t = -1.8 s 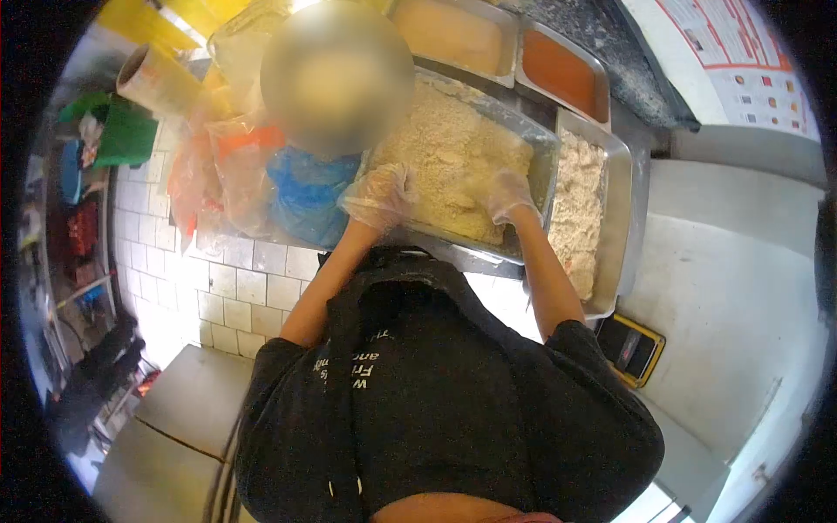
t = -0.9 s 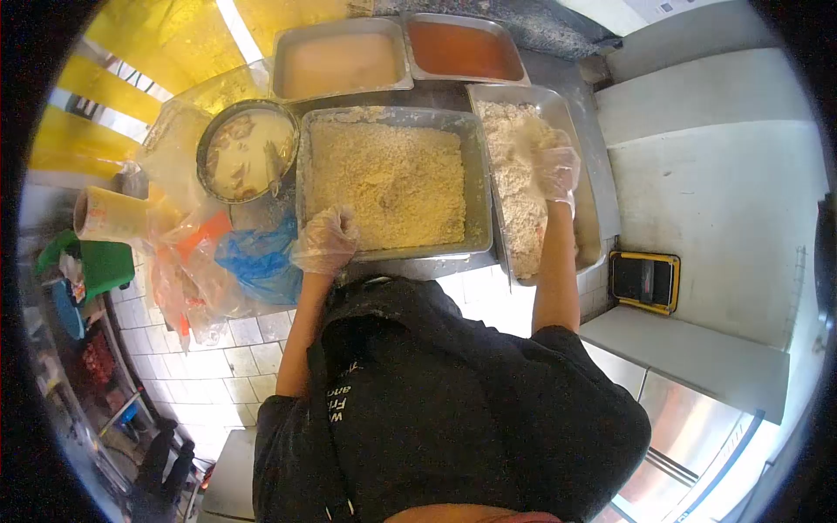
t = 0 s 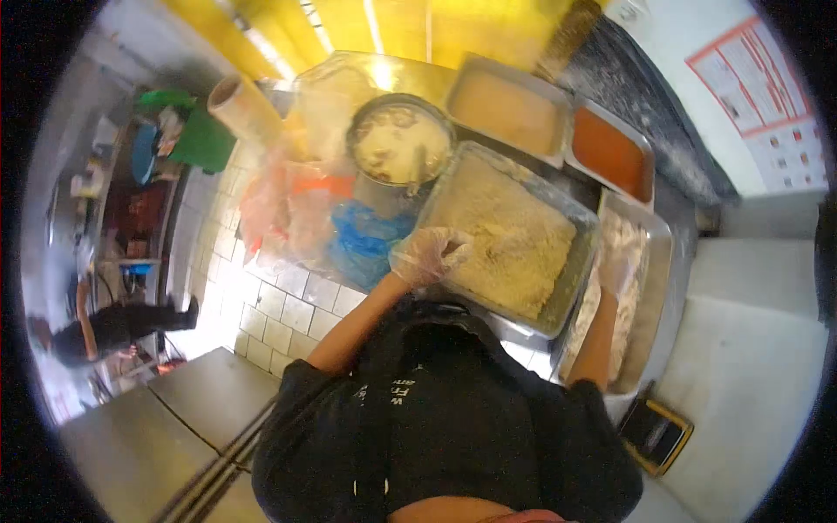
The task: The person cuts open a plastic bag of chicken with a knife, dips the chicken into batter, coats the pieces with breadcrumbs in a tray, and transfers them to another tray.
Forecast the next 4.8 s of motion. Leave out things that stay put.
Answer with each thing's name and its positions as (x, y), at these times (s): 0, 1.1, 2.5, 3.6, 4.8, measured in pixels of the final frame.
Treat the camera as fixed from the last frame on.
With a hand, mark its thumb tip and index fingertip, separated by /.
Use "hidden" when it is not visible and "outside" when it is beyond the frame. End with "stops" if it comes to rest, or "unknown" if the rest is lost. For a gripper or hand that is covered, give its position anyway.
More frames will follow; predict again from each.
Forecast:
coated chicken piece: hidden (375, 140) (494, 232) (512, 230) (517, 245)
left hand: (461, 248)/(449, 248) (377, 128)/(367, 121) (460, 254)/(455, 252) (450, 246)/(446, 249) (455, 244)/(442, 246)
right hand: (603, 246)/(611, 234) (541, 277)/(559, 268) (535, 240)/(552, 244) (498, 214)/(502, 214) (503, 245)/(519, 237)

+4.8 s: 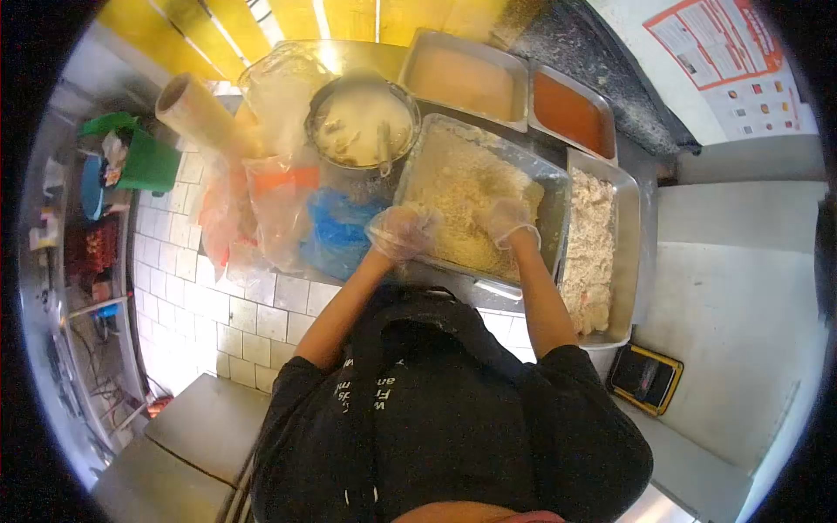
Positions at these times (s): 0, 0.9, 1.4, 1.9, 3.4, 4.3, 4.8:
coated chicken piece: (492, 213) (473, 189) (473, 189) (492, 182) (487, 187) (577, 197) (590, 200)
left hand: (436, 220)/(422, 224) (433, 219)/(423, 225) (428, 216)/(419, 219) (428, 210)/(418, 217) (432, 211)/(425, 213) (431, 212)/(430, 210) (433, 209)/(432, 209)
right hand: (479, 214)/(493, 205) (498, 256)/(510, 240) (462, 200)/(449, 203) (493, 161)/(494, 161) (475, 188)/(489, 173) (574, 193)/(578, 189) (580, 200)/(586, 198)

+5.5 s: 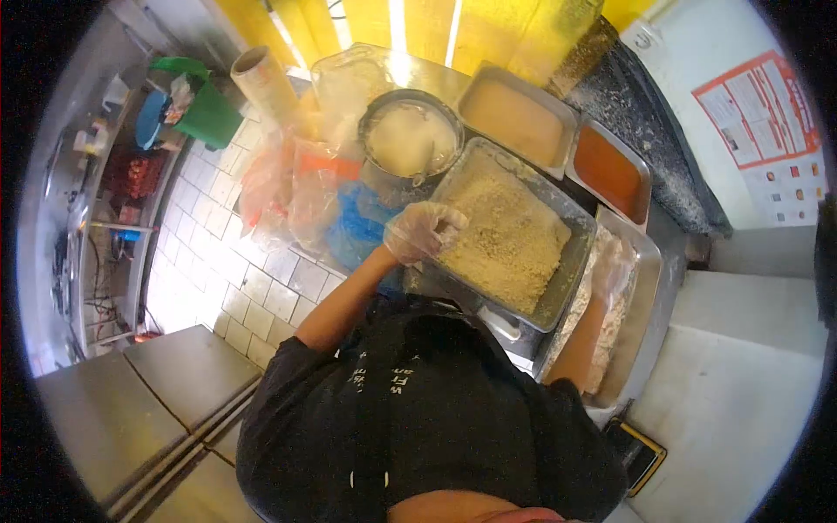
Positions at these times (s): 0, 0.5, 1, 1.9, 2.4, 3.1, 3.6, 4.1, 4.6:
coated chicken fillet: hidden hidden (404, 139) (415, 124) (511, 205) (508, 210) (489, 187) (482, 210) (520, 240)
left hand: (456, 232)/(460, 230) (399, 151)/(392, 142) (399, 136)/(388, 129) (419, 104)/(416, 102) (492, 196)/(488, 194) (454, 230)/(449, 227) (454, 239)/(450, 234) stops
right hand: (610, 241)/(621, 242) (516, 279)/(541, 279) (516, 285)/(528, 299) (522, 286)/(528, 295) (521, 275)/(528, 277) (519, 223)/(492, 230) (474, 168)/(482, 166) (460, 217)/(459, 216) (500, 236)/(507, 238)

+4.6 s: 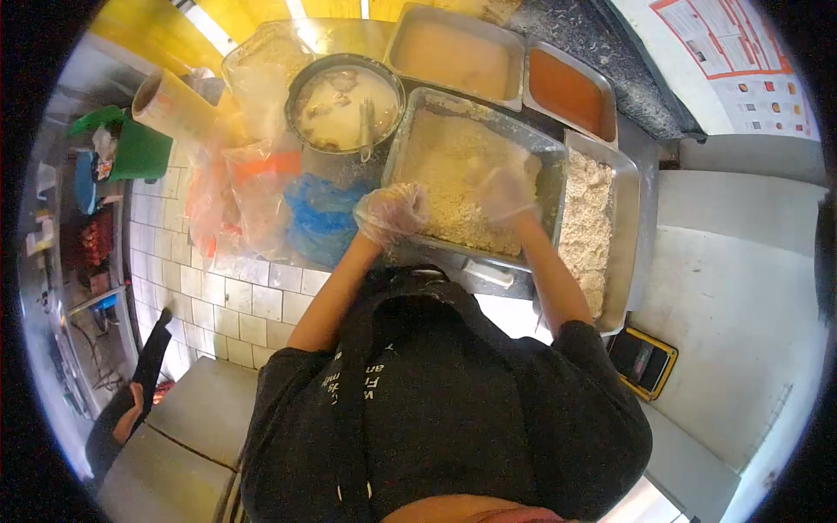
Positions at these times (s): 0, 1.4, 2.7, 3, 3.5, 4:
coated chicken fillet: (492, 187) (472, 164) (495, 175) (469, 180) (484, 170) (494, 163)
right hand: (469, 189)/(477, 186) (458, 177)/(466, 168) (507, 190)/(508, 186) (484, 242)/(489, 235) (480, 186)/(477, 181) (498, 161)/(510, 158)

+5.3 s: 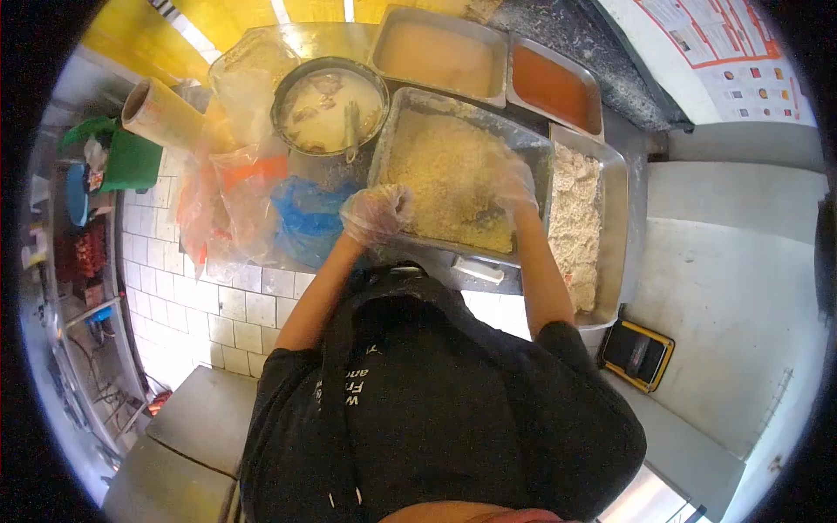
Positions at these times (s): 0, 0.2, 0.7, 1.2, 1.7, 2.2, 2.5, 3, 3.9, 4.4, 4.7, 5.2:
coated chicken fillet: (487, 170) (481, 171) (506, 153) (467, 166) (455, 160) (443, 155) (480, 169) (483, 187) (475, 187) (517, 186) (581, 178) (579, 163)
right hand: (490, 151)/(487, 166) (457, 172)/(473, 162) (508, 159)/(512, 150) (467, 216)/(468, 206) (441, 206)/(433, 192) (423, 151)/(438, 131) (453, 184)/(469, 159) (489, 204)/(491, 198) (477, 213)/(498, 207) (513, 184)/(523, 178) (593, 175)/(596, 172) (568, 155)/(575, 155)

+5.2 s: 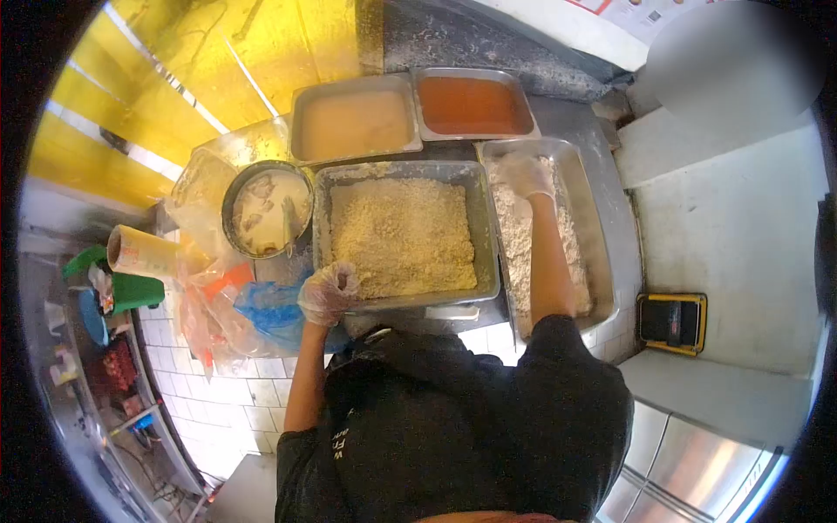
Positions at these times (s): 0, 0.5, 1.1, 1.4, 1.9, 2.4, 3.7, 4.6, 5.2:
battered chicken piece: hidden hidden hidden hidden (262, 236) (259, 229) (251, 207) (248, 232) (250, 231)
left hand: (350, 277)/(348, 273) (354, 281)/(348, 271) (268, 237)/(264, 231) (260, 242)/(257, 235) (269, 240)/(255, 233) (246, 217)/(240, 215) (242, 203)/(240, 194) (258, 207)/(255, 196) (261, 217)/(253, 219)
right hand: (502, 167)/(512, 163) (495, 142)/(503, 139) (414, 278)/(432, 274) stops

